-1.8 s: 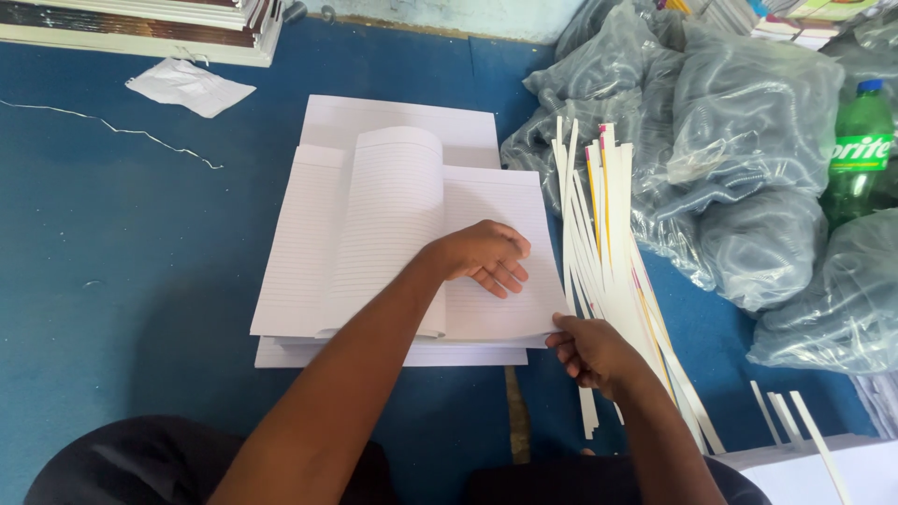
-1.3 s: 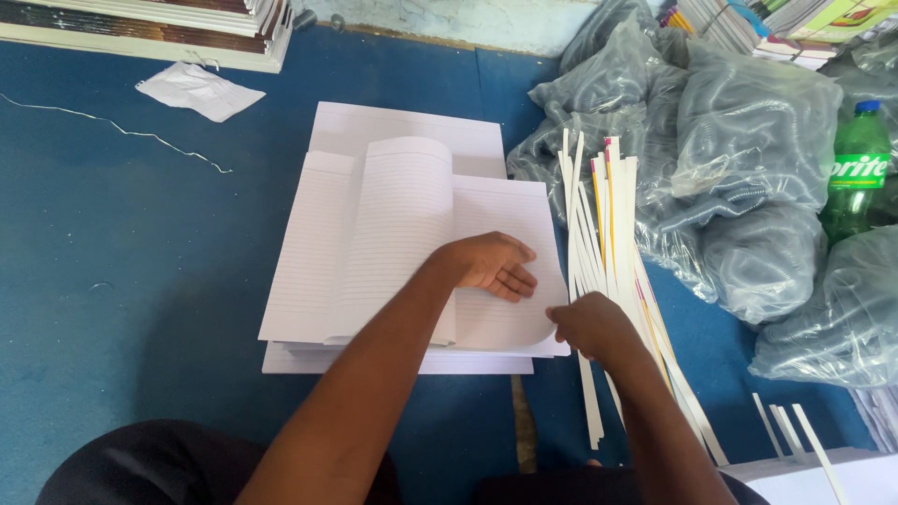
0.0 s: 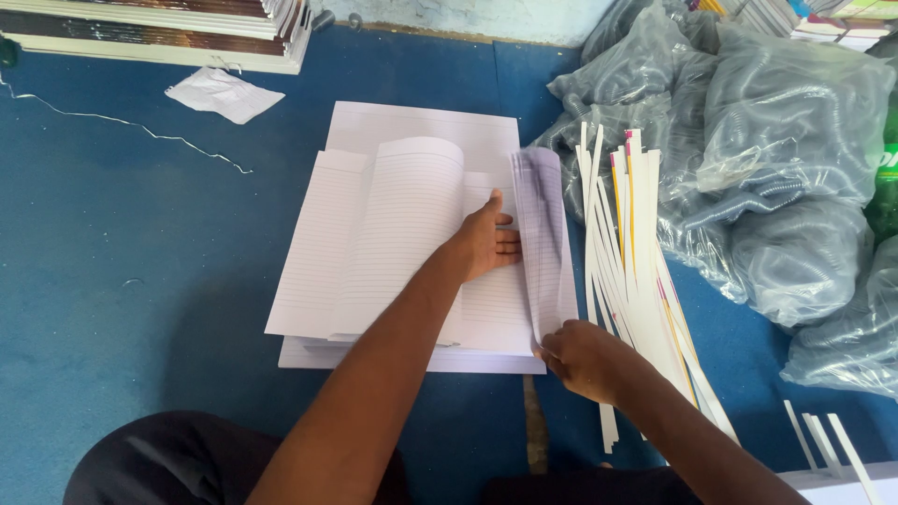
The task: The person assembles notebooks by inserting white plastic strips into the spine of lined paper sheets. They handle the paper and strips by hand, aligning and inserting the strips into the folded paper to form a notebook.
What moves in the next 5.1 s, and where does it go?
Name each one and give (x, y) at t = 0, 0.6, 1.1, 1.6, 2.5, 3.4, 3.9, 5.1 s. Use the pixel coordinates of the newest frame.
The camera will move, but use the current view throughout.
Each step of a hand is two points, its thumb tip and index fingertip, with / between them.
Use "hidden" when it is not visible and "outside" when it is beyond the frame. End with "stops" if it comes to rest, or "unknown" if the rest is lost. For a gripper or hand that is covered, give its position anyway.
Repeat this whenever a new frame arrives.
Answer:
left hand: (497, 190)/(512, 220) (511, 196)/(519, 218) (531, 215)/(527, 228) (530, 221)/(530, 226) (538, 216)/(531, 218) (531, 218)/(533, 222) (518, 231)/(532, 209) (519, 229)/(502, 184)

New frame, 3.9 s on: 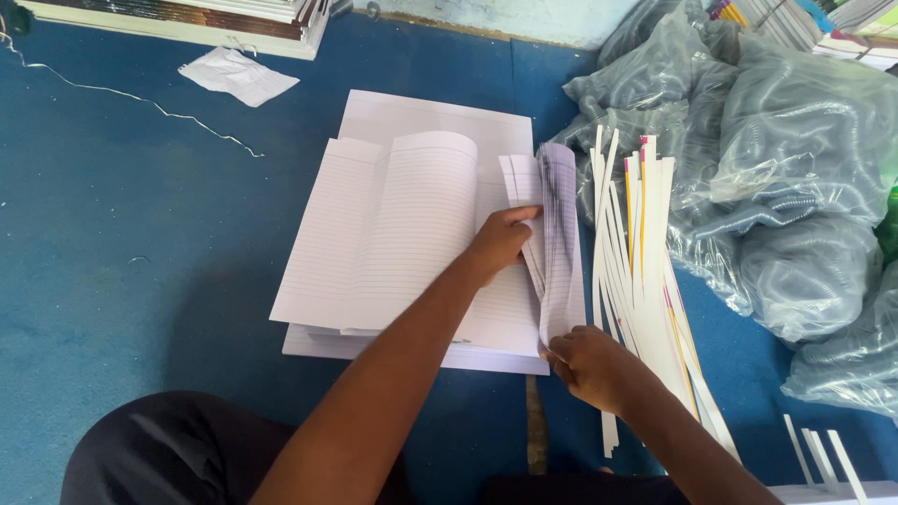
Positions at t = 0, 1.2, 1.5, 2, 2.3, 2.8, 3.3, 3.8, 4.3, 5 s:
left hand: (529, 231)/(544, 210) (530, 229)/(515, 183) (535, 223)/(545, 208) (549, 223)/(542, 211) (545, 223)/(546, 214) (533, 228)/(545, 205) (553, 226)/(540, 207) (546, 227)/(543, 208) (537, 220)/(528, 159) (547, 222)/(547, 219)

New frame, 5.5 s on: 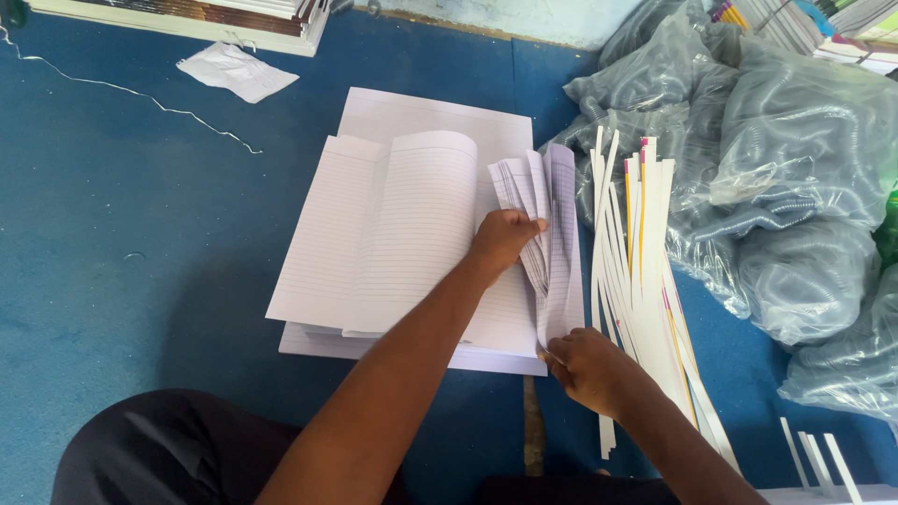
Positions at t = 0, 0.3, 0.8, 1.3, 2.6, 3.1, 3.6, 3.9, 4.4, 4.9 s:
left hand: (546, 222)/(532, 241) (542, 226)/(527, 235) (533, 227)/(541, 201) (541, 217)/(539, 211) (538, 229)/(546, 205) (542, 217)/(542, 227) (542, 216)/(533, 229) (532, 227)/(517, 193) (560, 221)/(542, 216) (553, 225)/(541, 215)

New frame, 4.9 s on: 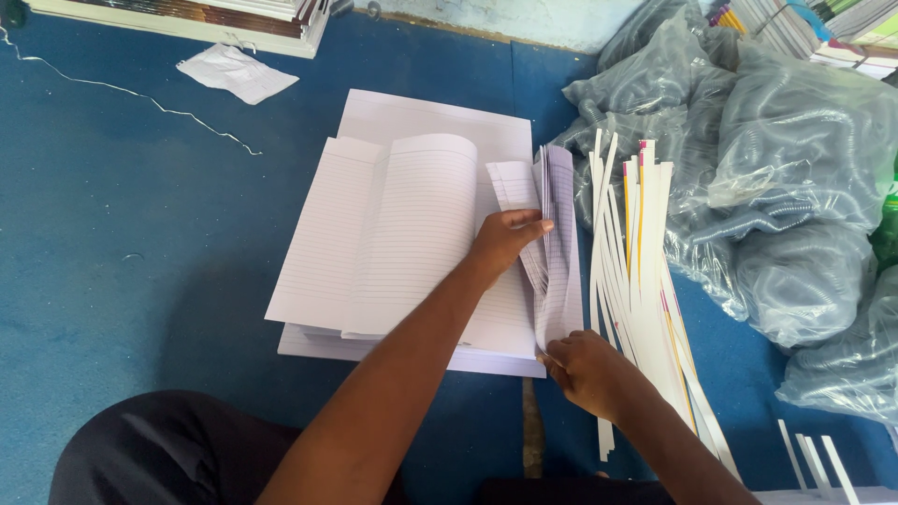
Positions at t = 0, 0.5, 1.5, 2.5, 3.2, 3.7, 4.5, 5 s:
left hand: (552, 226)/(540, 217) (545, 226)/(537, 218) (555, 230)/(542, 213) (533, 234)/(543, 210) (555, 233)/(544, 219) (537, 234)/(525, 184) (555, 236)/(546, 216) (549, 234)/(542, 215)

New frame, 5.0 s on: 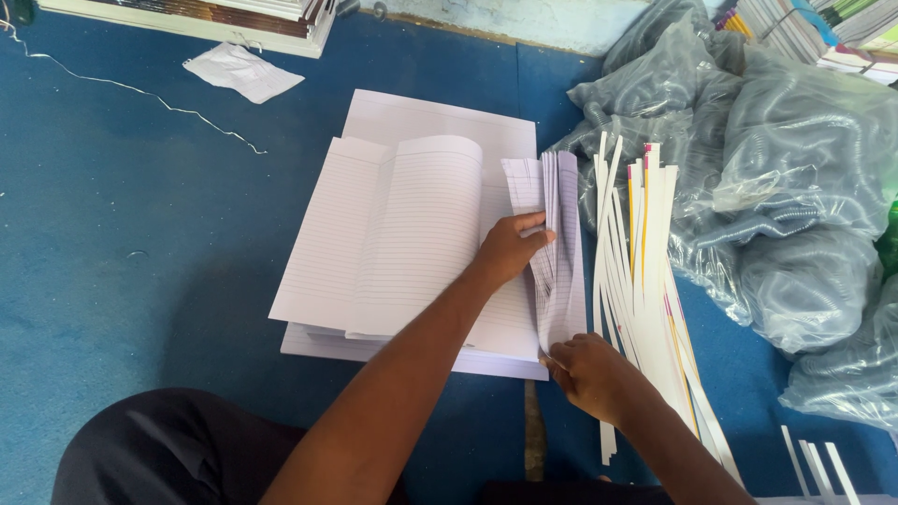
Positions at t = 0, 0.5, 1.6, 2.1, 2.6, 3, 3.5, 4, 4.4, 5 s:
left hand: (552, 236)/(546, 216) (544, 234)/(550, 221) (553, 236)/(544, 202) (561, 228)/(555, 216) (560, 241)/(551, 217) (551, 240)/(542, 196) (561, 235)/(551, 220) (560, 242)/(552, 219) (548, 239)/(535, 188) (565, 239)/(553, 220)

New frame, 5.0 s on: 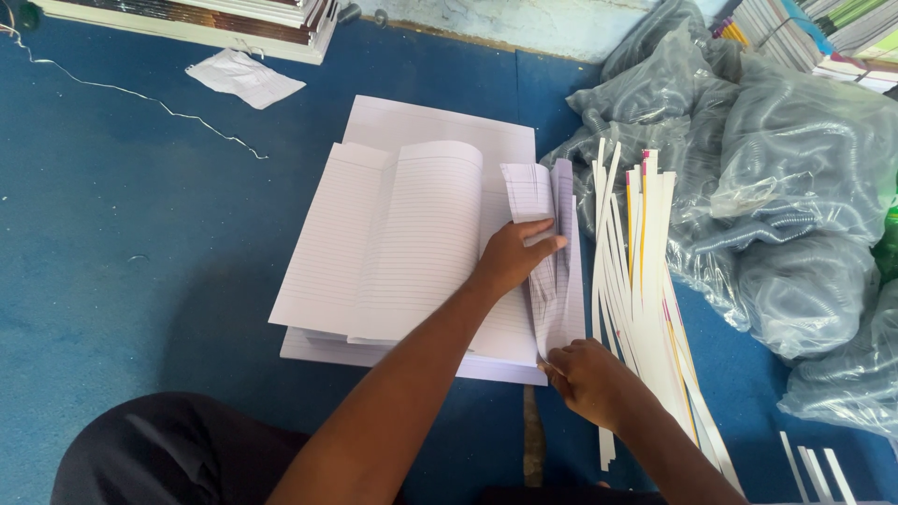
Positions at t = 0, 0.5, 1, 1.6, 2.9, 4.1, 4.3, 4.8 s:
left hand: (564, 243)/(552, 224) (560, 245)/(551, 224) (552, 240)/(540, 193) (564, 244)/(552, 224) (562, 243)/(555, 227) (556, 247)/(550, 225) (550, 245)/(542, 201) (562, 240)/(553, 232)

